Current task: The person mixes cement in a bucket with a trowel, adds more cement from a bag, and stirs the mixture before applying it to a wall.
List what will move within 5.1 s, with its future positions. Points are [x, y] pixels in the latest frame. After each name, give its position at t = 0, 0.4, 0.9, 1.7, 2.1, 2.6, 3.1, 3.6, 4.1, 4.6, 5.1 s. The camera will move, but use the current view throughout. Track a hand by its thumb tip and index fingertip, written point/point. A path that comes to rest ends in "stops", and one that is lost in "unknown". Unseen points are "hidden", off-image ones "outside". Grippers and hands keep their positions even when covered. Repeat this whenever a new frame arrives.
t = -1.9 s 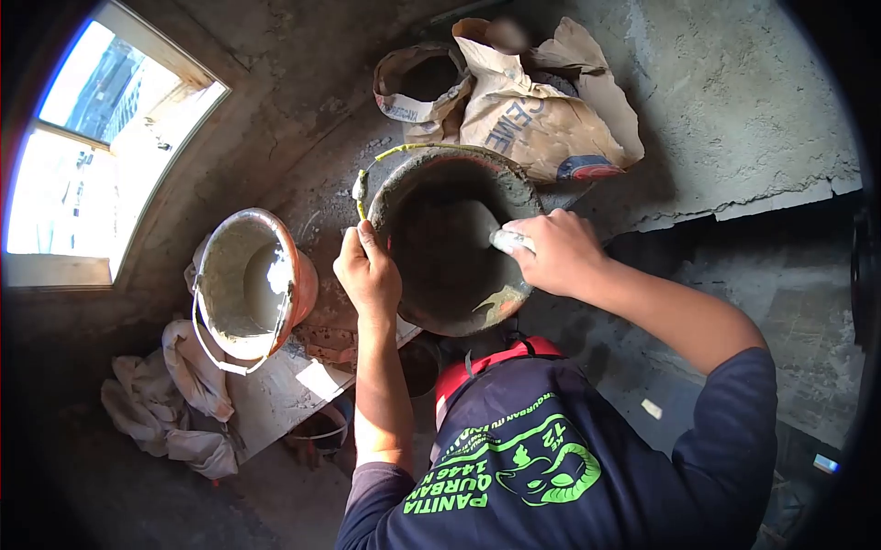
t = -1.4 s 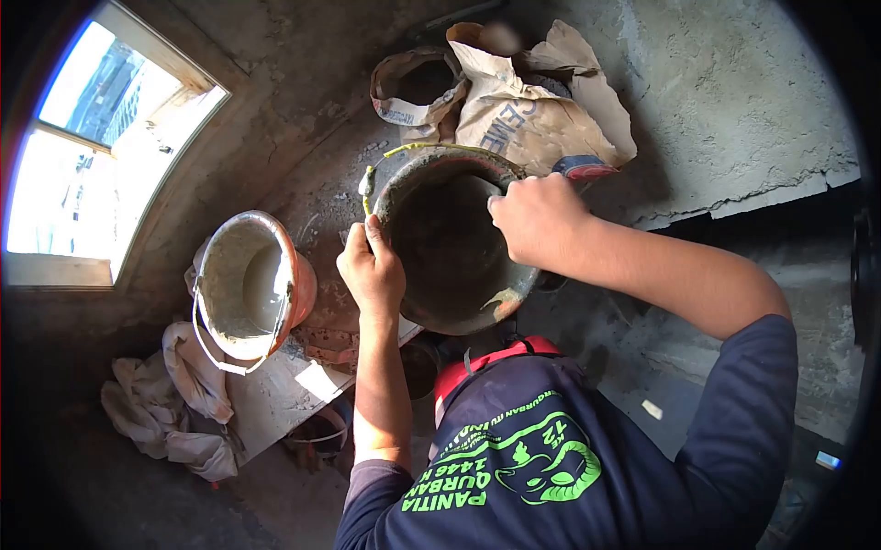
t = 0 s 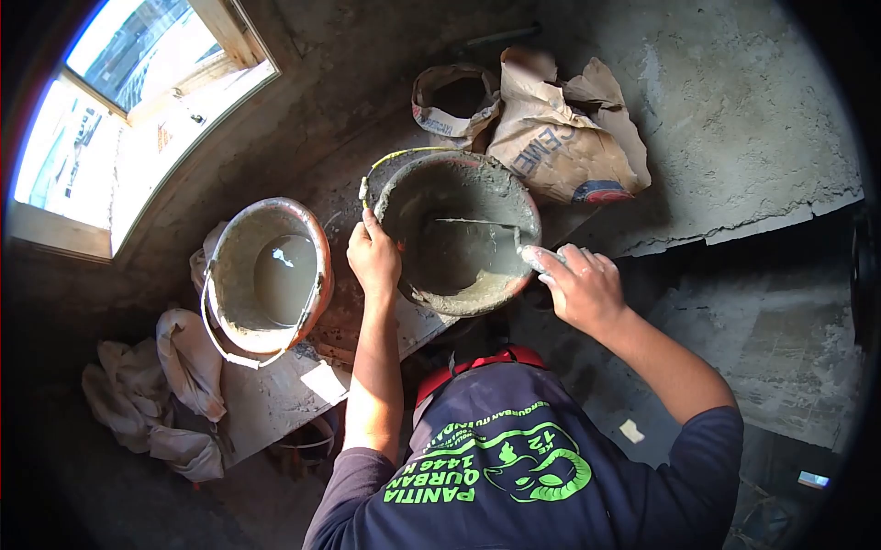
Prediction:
mortar bucket with yellow wire handle: [457, 234] [459, 233] [458, 234] [459, 235] [458, 233] [452, 234] [453, 233] [454, 233] [441, 241] stops
cement trowel with wooden handle: [507, 231] [519, 243] [532, 282] [550, 275] [591, 247] [518, 213] [502, 213] [668, 95] [594, 117] [598, 105] [602, 127]
left hand: [368, 209]/[381, 235] [367, 207]/[383, 229] [364, 211]/[379, 232] [364, 211]/[377, 239] [363, 215]/[378, 233] [365, 214]/[383, 233] [360, 214]/[380, 235] [357, 217]/[376, 238] [353, 219]/[371, 242] stops
right hand: [550, 280]/[540, 254] [563, 294]/[562, 267] [553, 316]/[560, 294] [589, 291]/[579, 311] [610, 299]/[618, 275] [558, 252]/[556, 234] [525, 250]/[533, 230] [711, 144]/[711, 118] [606, 138]/[604, 129] [611, 138]/[609, 129] [609, 150]/[614, 153]

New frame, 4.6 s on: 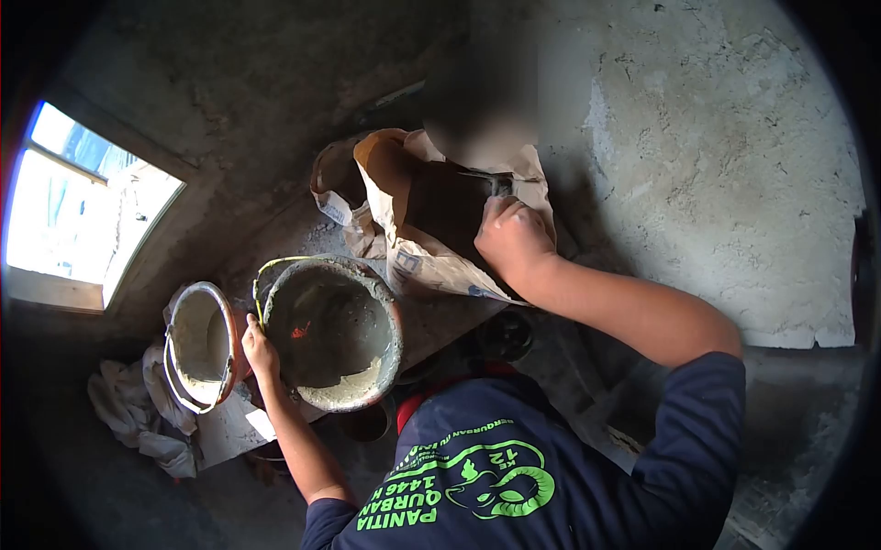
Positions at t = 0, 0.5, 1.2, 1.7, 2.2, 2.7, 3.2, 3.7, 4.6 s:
mortar bucket with yellow wire handle: [330, 331] [333, 331] [327, 332] [325, 334] [333, 332] [335, 330] [328, 336] [321, 339] [331, 369]
cement trowel with wooden handle: [497, 184] [501, 214] [479, 235] [490, 238] [496, 216] [404, 234] [331, 356] [317, 333] [360, 368]
left hand: [249, 315]/[263, 339] [249, 312]/[266, 334] [248, 316]/[266, 334] [246, 315]/[264, 335] [249, 316]/[266, 338] [254, 316]/[271, 329] [258, 314]/[278, 321] [262, 314]/[278, 326] [268, 347]/[276, 360]
right hand: [509, 230]/[512, 215] [504, 247]/[516, 247] [479, 244]/[487, 248] [497, 241]/[498, 240] [548, 232]/[536, 222] [477, 248]/[466, 224] [356, 375]/[358, 355] [351, 379]/[332, 348] [385, 388]/[393, 380]

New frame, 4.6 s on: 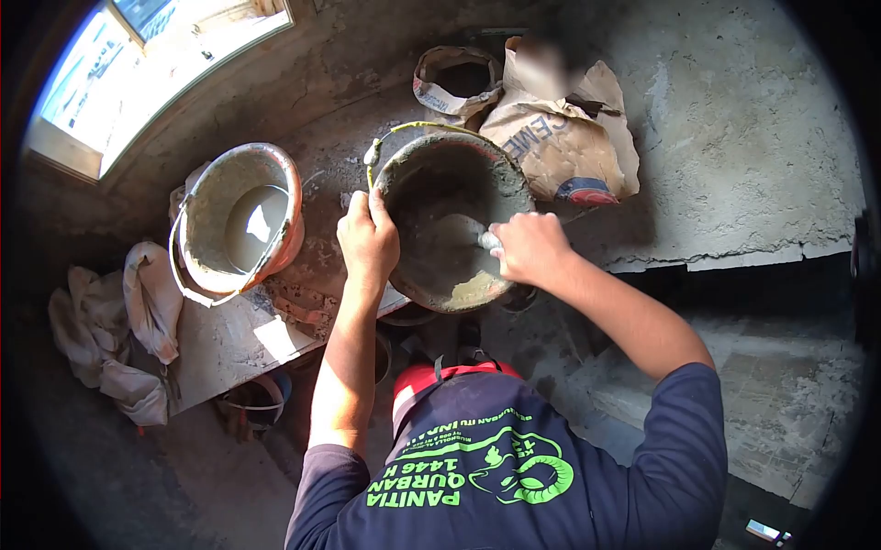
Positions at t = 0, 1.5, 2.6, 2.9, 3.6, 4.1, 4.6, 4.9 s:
mortar bucket with yellow wire handle: [454, 223] [456, 218] [458, 218] [463, 213] [472, 221] [465, 213] [473, 224] [471, 213]
cement trowel with wooden handle: [474, 234] [497, 232] [485, 214] [478, 202] [492, 207] [510, 208] [479, 266] [478, 264]
left hand: [376, 191]/[374, 214] [388, 182]/[384, 204] [390, 188]/[390, 207] [405, 179]/[398, 201] [413, 182]/[409, 205] [406, 174]/[401, 198] [415, 185]/[405, 206] [400, 176]/[395, 198]
right hand: [503, 254]/[511, 247] [517, 234]/[518, 228] [514, 221]/[520, 220] [510, 233]/[499, 205] [524, 225]/[532, 217] [538, 222]/[534, 207] [509, 262]/[494, 260] [536, 260]/[515, 269]

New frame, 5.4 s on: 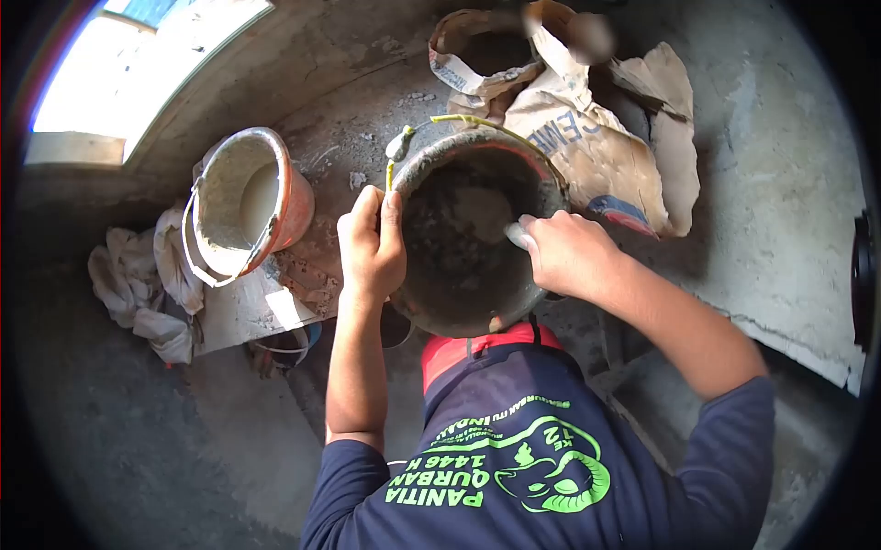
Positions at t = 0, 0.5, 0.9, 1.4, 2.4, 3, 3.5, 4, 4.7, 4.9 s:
mortar bucket with yellow wire handle: [475, 234] [462, 237] [465, 238] [430, 219] [424, 222] [424, 222] [424, 222] [410, 219] [412, 230] [412, 228]
cement trowel with wooden handle: [502, 224] [489, 256] [517, 206] [467, 209] [467, 209] [467, 209] [439, 182] [442, 237] [454, 198] [427, 238]
left hand: [396, 197]/[389, 224] [378, 197]/[371, 218] [379, 199]/[373, 220] [329, 237]/[338, 244] [221, 196]/[219, 210] [357, 244]/[378, 245] [312, 238]/[337, 242] [297, 159]/[330, 178] [322, 167]/[341, 182] [313, 162]/[335, 179]
right hand: [535, 242]/[539, 238] [499, 262]/[517, 262] [521, 249]/[530, 236] [476, 277]/[502, 228] [525, 329]/[549, 295] [549, 307]/[556, 278] [456, 221]/[462, 209] [439, 291]/[462, 275] [457, 234]/[463, 226] [436, 285]/[440, 280]

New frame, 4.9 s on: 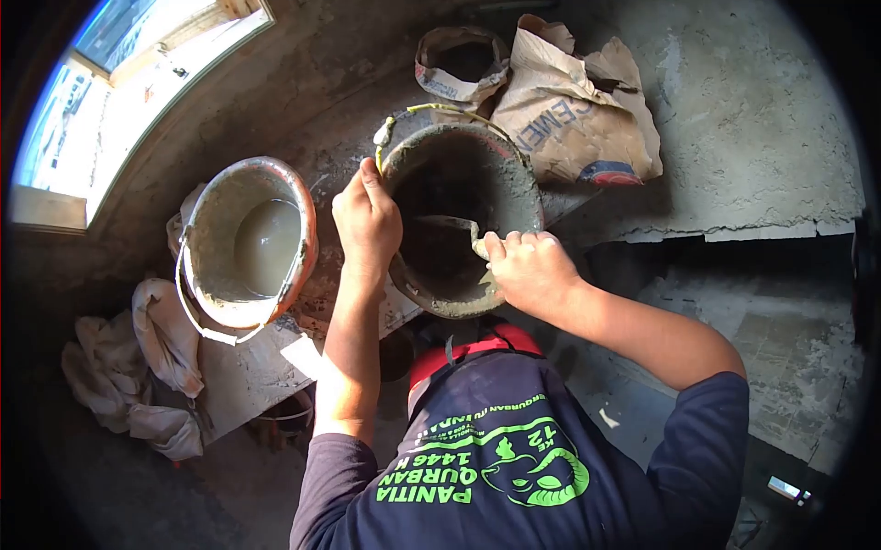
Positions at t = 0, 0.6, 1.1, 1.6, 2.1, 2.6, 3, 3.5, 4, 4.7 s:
mortar bucket with yellow wire handle: [460, 220] [482, 231] [478, 221] [488, 227] [494, 219] [495, 220] [488, 230] [486, 232] [506, 240] [505, 235]
cement trowel with wooden handle: [465, 231] [497, 198] [517, 199] [519, 258] [489, 271] [503, 219] [500, 217] [500, 264] [528, 197] [520, 275]
left hand: [370, 162]/[384, 182] [410, 165]/[417, 191] [411, 152]/[420, 167] [423, 156]/[428, 182] [422, 157]/[414, 195] [446, 158]/[441, 189] [438, 163]/[433, 190] [429, 159]/[430, 185] [473, 173]/[470, 197] [452, 172]/[450, 204]
right hand: [505, 261]/[510, 253] [539, 225]/[546, 218] [547, 209]/[558, 194] [549, 268]/[558, 267] [537, 255]/[511, 281] [537, 236]/[543, 226] [527, 240]/[540, 229] [533, 276]/[540, 275] [548, 231]/[551, 220] [549, 283]/[547, 283]

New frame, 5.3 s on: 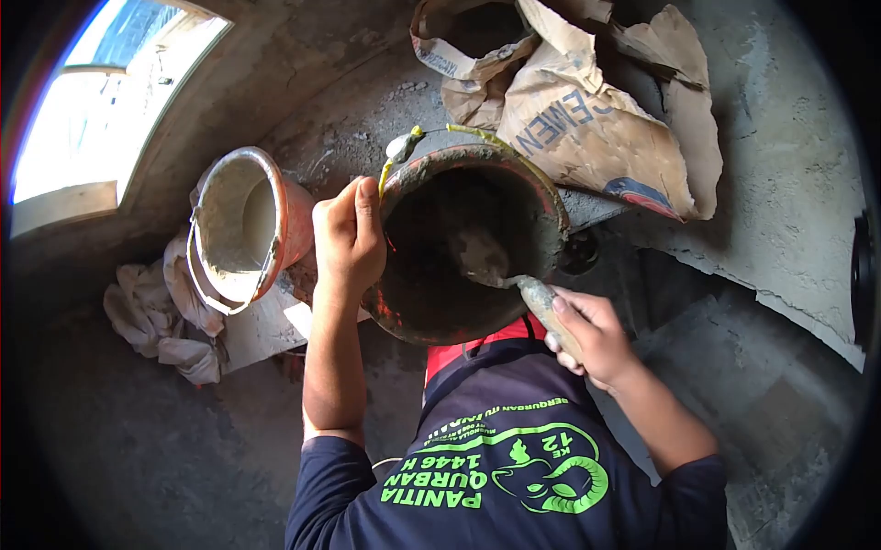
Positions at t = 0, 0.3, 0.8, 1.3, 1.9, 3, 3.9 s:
mortar bucket with yellow wire handle: [463, 245] [453, 249] [423, 263] [419, 274] [438, 283] [463, 255] [390, 260]
cement trowel with wooden handle: [509, 279] [486, 250] [489, 235] [479, 264] [515, 256] [510, 279] [432, 301]
left hand: [369, 179]/[370, 215] [371, 182]/[376, 221] [354, 182]/[370, 204] [347, 209]/[365, 230] [386, 214]/[404, 220] [370, 181]/[369, 217] [283, 261]/[299, 259]
right hand: [557, 298]/[533, 299] [518, 269]/[524, 256] [499, 285]/[506, 257] [496, 288]/[502, 271] [539, 291]/[549, 283] [544, 312]/[539, 276] [534, 376]/[558, 345]

